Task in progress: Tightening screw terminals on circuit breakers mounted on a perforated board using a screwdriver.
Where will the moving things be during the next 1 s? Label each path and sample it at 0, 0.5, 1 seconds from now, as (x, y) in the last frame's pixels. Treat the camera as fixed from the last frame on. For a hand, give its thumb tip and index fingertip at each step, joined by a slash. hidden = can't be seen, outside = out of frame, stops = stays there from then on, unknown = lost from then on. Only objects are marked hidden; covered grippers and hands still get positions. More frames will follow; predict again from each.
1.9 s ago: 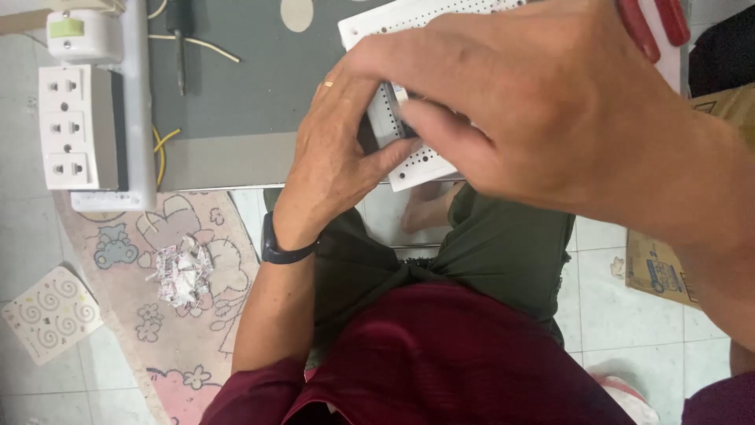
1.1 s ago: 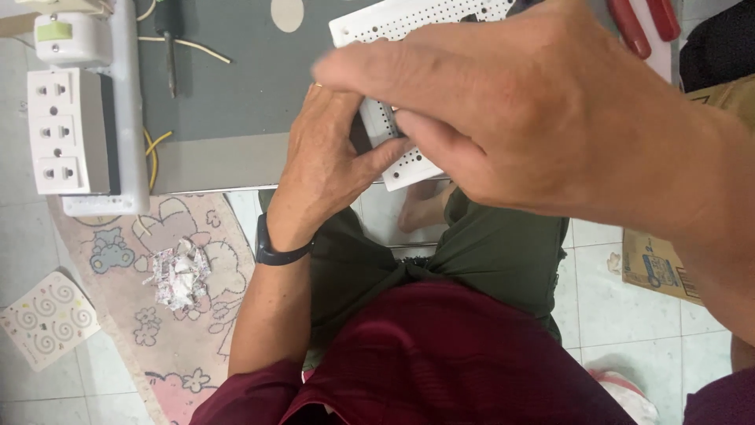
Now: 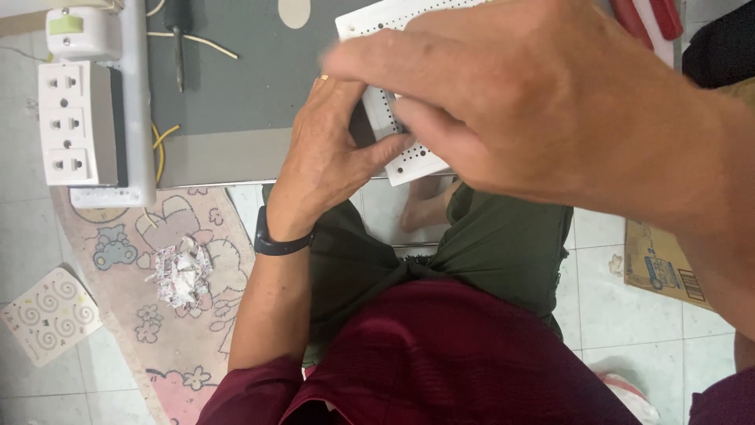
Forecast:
left hand: (409, 134)/(393, 59) (405, 142)/(381, 37) (416, 155)/(402, 60)
right hand: (414, 63)/(350, 74) (425, 53)/(473, 70) (408, 98)/(334, 19)

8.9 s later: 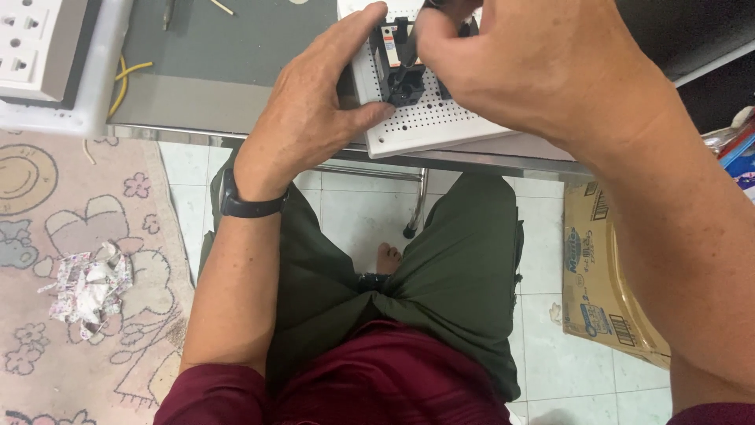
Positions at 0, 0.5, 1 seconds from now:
black screwdriver with blue cap: (427, 14) (434, 15) (470, 42)
right hand: (458, 16)/(504, 35) (456, 1)/(483, 25) (475, 27)/(467, 31)

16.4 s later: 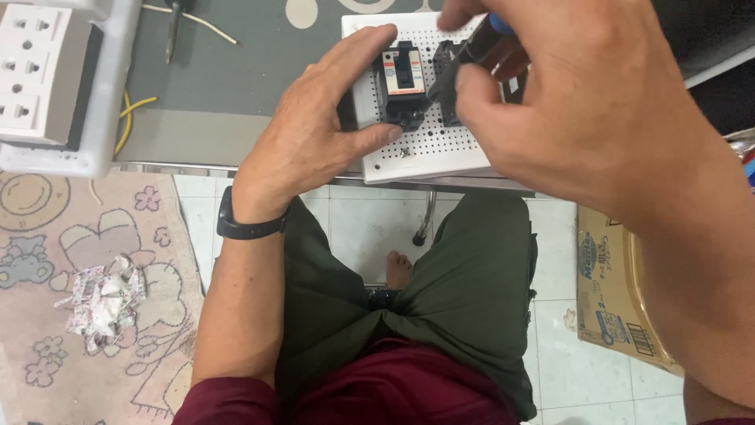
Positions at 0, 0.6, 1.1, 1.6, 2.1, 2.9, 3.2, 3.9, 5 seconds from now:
black screwdriver with blue cap: (474, 50) (513, 37) (515, 66) (494, 77) (511, 70) (568, 47) (618, 69) (612, 122) (601, 29)
small metal screw: hidden (424, 106) (437, 130) (434, 131) (435, 133) hidden hidden hidden (473, 51)
left hand: (396, 134)/(392, 27) (396, 131)/(392, 30) (397, 133)/(393, 29) (397, 132)/(393, 31) (399, 136)/(396, 29) (436, 101)/(420, 122) (419, 106)/(407, 145) (418, 121)/(377, 172) (453, 7)/(433, 106)
right hand: (489, 67)/(455, 31) (501, 28)/(481, 23) (495, 60)/(488, 56) (487, 74)/(452, 8) (492, 63)/(488, 60) (543, 16)/(557, 13) (657, 20)/(622, 39) (652, 81)/(750, 0) (671, 97)/(698, 70)

